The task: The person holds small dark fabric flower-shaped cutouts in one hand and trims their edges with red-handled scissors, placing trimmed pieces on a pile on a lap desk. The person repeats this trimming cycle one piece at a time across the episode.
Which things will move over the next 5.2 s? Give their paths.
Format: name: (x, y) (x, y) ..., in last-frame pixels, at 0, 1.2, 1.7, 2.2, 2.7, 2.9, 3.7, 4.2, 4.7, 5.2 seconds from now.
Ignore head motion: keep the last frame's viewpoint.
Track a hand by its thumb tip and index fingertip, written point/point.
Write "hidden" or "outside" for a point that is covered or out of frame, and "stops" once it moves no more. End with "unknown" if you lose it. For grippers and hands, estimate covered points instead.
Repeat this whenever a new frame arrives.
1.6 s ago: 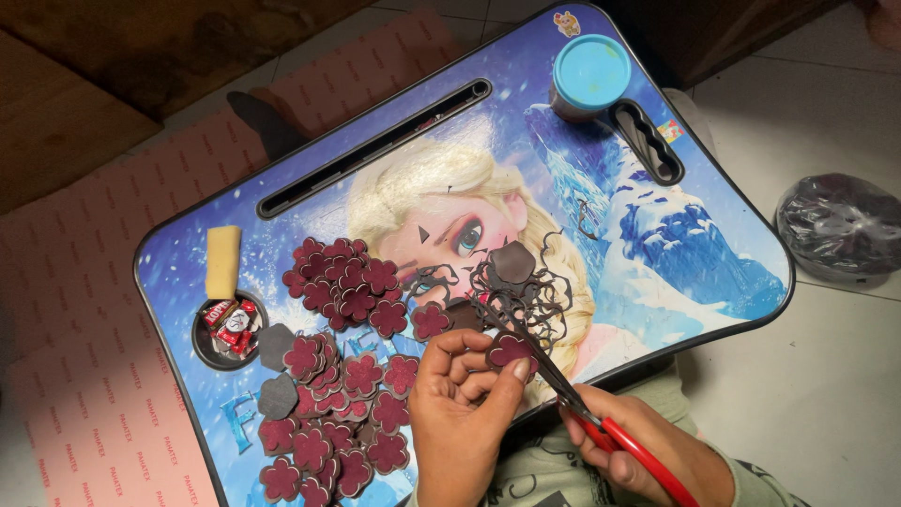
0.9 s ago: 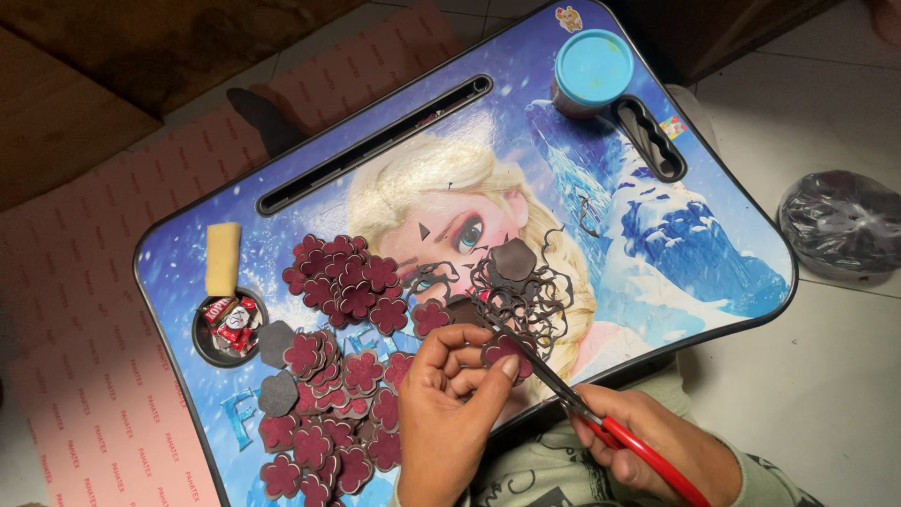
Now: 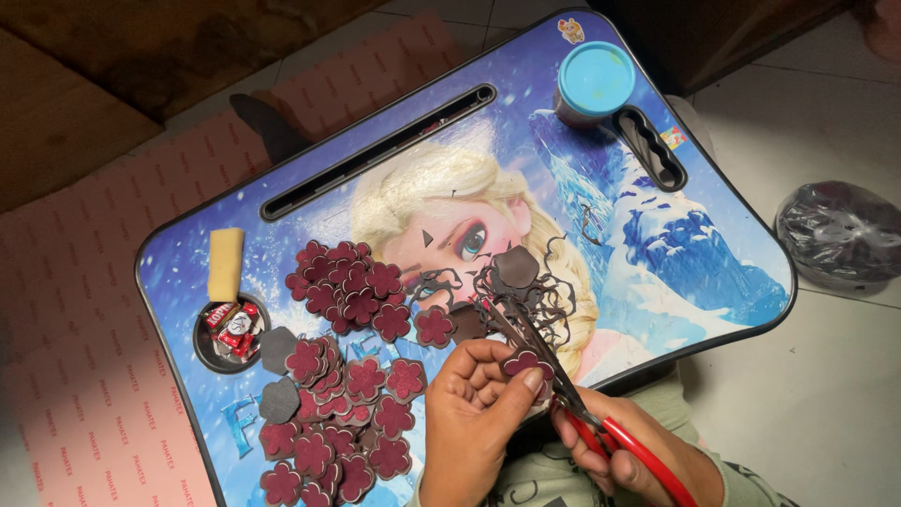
maroon fabric flower cutout: (528, 375) (535, 387) (524, 386) (514, 383) (504, 377) (498, 372) (517, 380) (510, 378) (504, 372) (501, 368)
left hand: (531, 375)/(518, 356) (536, 379)/(531, 367) (525, 381)/(515, 358) (516, 378)/(504, 352) (503, 372)/(491, 349) (498, 363)/(484, 341) (531, 381)/(501, 344) (525, 380)/(486, 329) (511, 377)/(473, 327) (504, 373)/(462, 323)
right hand: (629, 463)/(558, 442) (641, 466)/(556, 443) (641, 462)/(570, 452) (643, 460)/(579, 454) (639, 461)/(581, 452) (635, 461)/(582, 454) (633, 469)/(547, 401) (634, 464)/(551, 406) (636, 466)/(572, 450) (633, 466)/(585, 454)

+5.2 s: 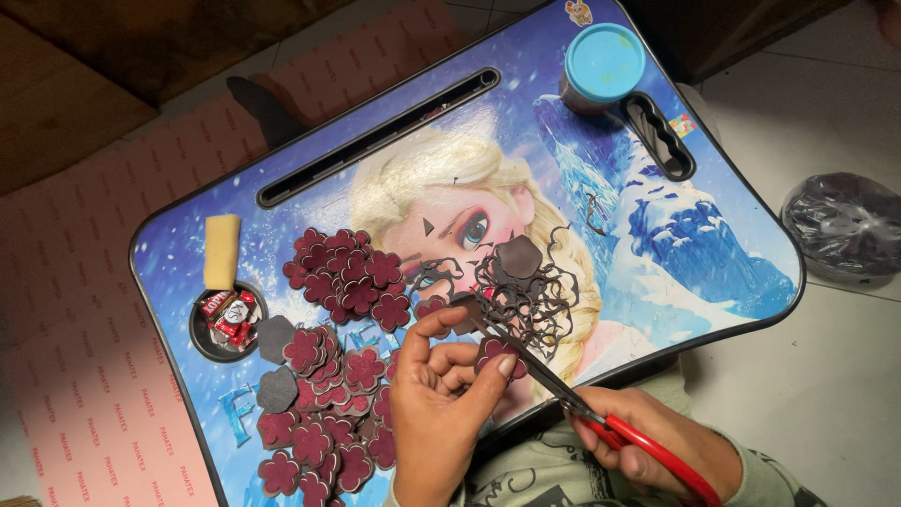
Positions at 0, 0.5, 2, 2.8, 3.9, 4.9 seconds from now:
maroon fabric flower cutout: (501, 359) (512, 365) (529, 370) (537, 376) (517, 374) (507, 364)
left hand: (504, 365)/(463, 313) (518, 370)/(480, 320) (532, 369)/(516, 346) (539, 371)/(525, 350) (519, 367)/(505, 345) (517, 364)/(483, 322)
right hand: (634, 459)/(584, 445) (631, 464)/(549, 412) (629, 455)/(560, 436) (634, 454)/(554, 428) (638, 458)/(575, 439) (635, 455)/(578, 442)

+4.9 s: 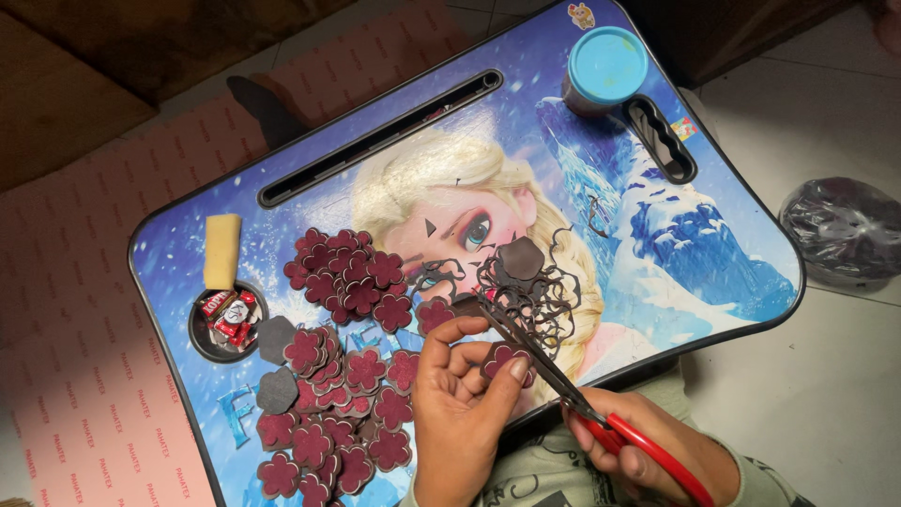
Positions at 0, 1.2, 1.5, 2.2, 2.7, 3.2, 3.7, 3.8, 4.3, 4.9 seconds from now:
maroon fabric flower cutout: (508, 366) (514, 367) (510, 363) (507, 361) (530, 366) (535, 370) (539, 371) (540, 373) (538, 378) (524, 378)
left hand: (518, 365)/(484, 323) (519, 381)/(474, 315) (512, 375)/(466, 312) (502, 368)/(455, 310) (532, 371)/(510, 339) (543, 374)/(526, 350) (536, 365)/(528, 351) (540, 371)/(531, 355) (539, 379)/(527, 353) (525, 375)/(515, 352)
right hand: (637, 458)/(578, 444) (641, 465)/(557, 416) (640, 467)/(563, 435) (632, 463)/(585, 449) (642, 459)/(568, 443) (637, 461)/(553, 434) (634, 460)/(559, 439) (637, 459)/(556, 435) (647, 463)/(561, 442) (645, 458)/(585, 451)

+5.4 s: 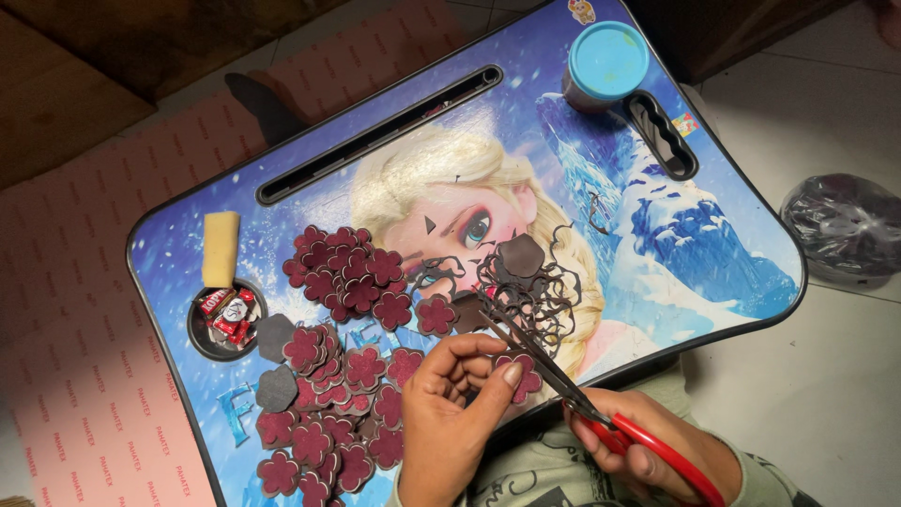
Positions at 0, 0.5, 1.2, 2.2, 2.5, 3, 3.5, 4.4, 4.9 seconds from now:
maroon fabric flower cutout: (515, 377) (505, 373) (502, 350) (525, 367) (522, 364) (515, 359) (511, 356) (535, 364) (534, 363)
left hand: (512, 371)/(503, 347) (502, 367)/(484, 337) (505, 358)/(469, 310) (538, 376)/(491, 312) (533, 375)/(485, 309) (519, 368)/(470, 303) (514, 361)/(469, 305) (536, 366)/(517, 335) (529, 358)/(515, 335)
right hand: (647, 455)/(593, 451) (645, 457)/(600, 455) (632, 455)/(582, 443) (645, 462)/(553, 385) (647, 461)/(554, 393) (649, 462)/(565, 429) (642, 454)/(587, 444) (641, 453)/(559, 437) (630, 451)/(550, 422)

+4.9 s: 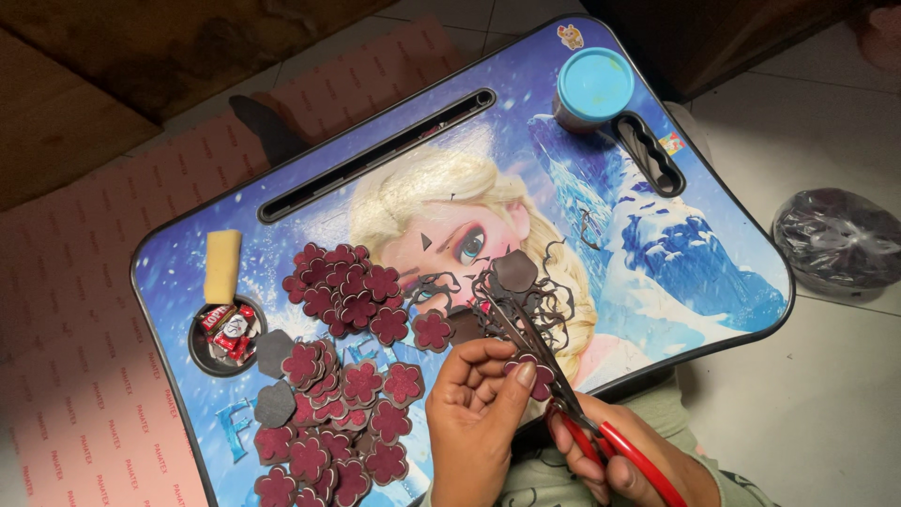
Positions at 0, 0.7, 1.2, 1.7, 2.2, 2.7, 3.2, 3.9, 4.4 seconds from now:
maroon fabric flower cutout: (529, 377) (528, 388) (516, 387) (504, 384) (501, 375) (513, 386) (510, 386) (503, 384) (499, 383)
left hand: (524, 372)/(511, 349) (525, 383)/(517, 358) (514, 380)/(499, 351) (503, 376)/(480, 345) (511, 382)/(468, 327) (528, 396)/(484, 333) (519, 396)/(473, 327) (506, 392)/(461, 326) (501, 388)/(458, 325)
right hand: (624, 465)/(547, 437) (631, 473)/(557, 451) (634, 468)/(572, 456) (636, 470)/(577, 459) (628, 470)/(570, 453) (631, 480)/(548, 414) (634, 478)/(551, 425) (636, 487)/(588, 468) (633, 484)/(602, 469)

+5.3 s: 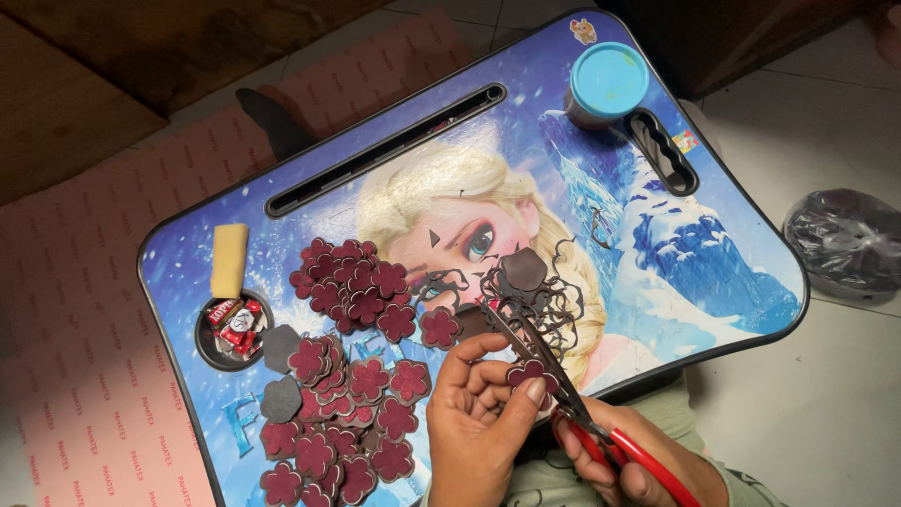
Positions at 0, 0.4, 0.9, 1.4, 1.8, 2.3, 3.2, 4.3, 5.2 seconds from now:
red-handled scissors: (577, 410) (575, 410) (575, 411) (583, 403) (580, 412) (577, 415) (573, 416) (573, 420) (600, 377)
maroon fabric flower cutout: (532, 382) (534, 382) (532, 380) (521, 376) (507, 372) (507, 376) (515, 383) (506, 385) (480, 350)
left hand: (534, 387)/(505, 341) (540, 384)/(514, 345) (539, 383)/(515, 342) (525, 380)/(503, 344) (509, 373)/(480, 337) (510, 375)/(484, 341) (520, 378)/(496, 345) (515, 384)/(483, 333) (443, 347)/(449, 309)
right hand: (644, 471)/(557, 448) (640, 466)/(548, 440) (637, 470)/(542, 421) (628, 456)/(559, 423) (638, 479)/(572, 442) (623, 485)/(570, 444) (617, 481)/(560, 435) (620, 476)/(574, 455) (643, 395)/(590, 422)

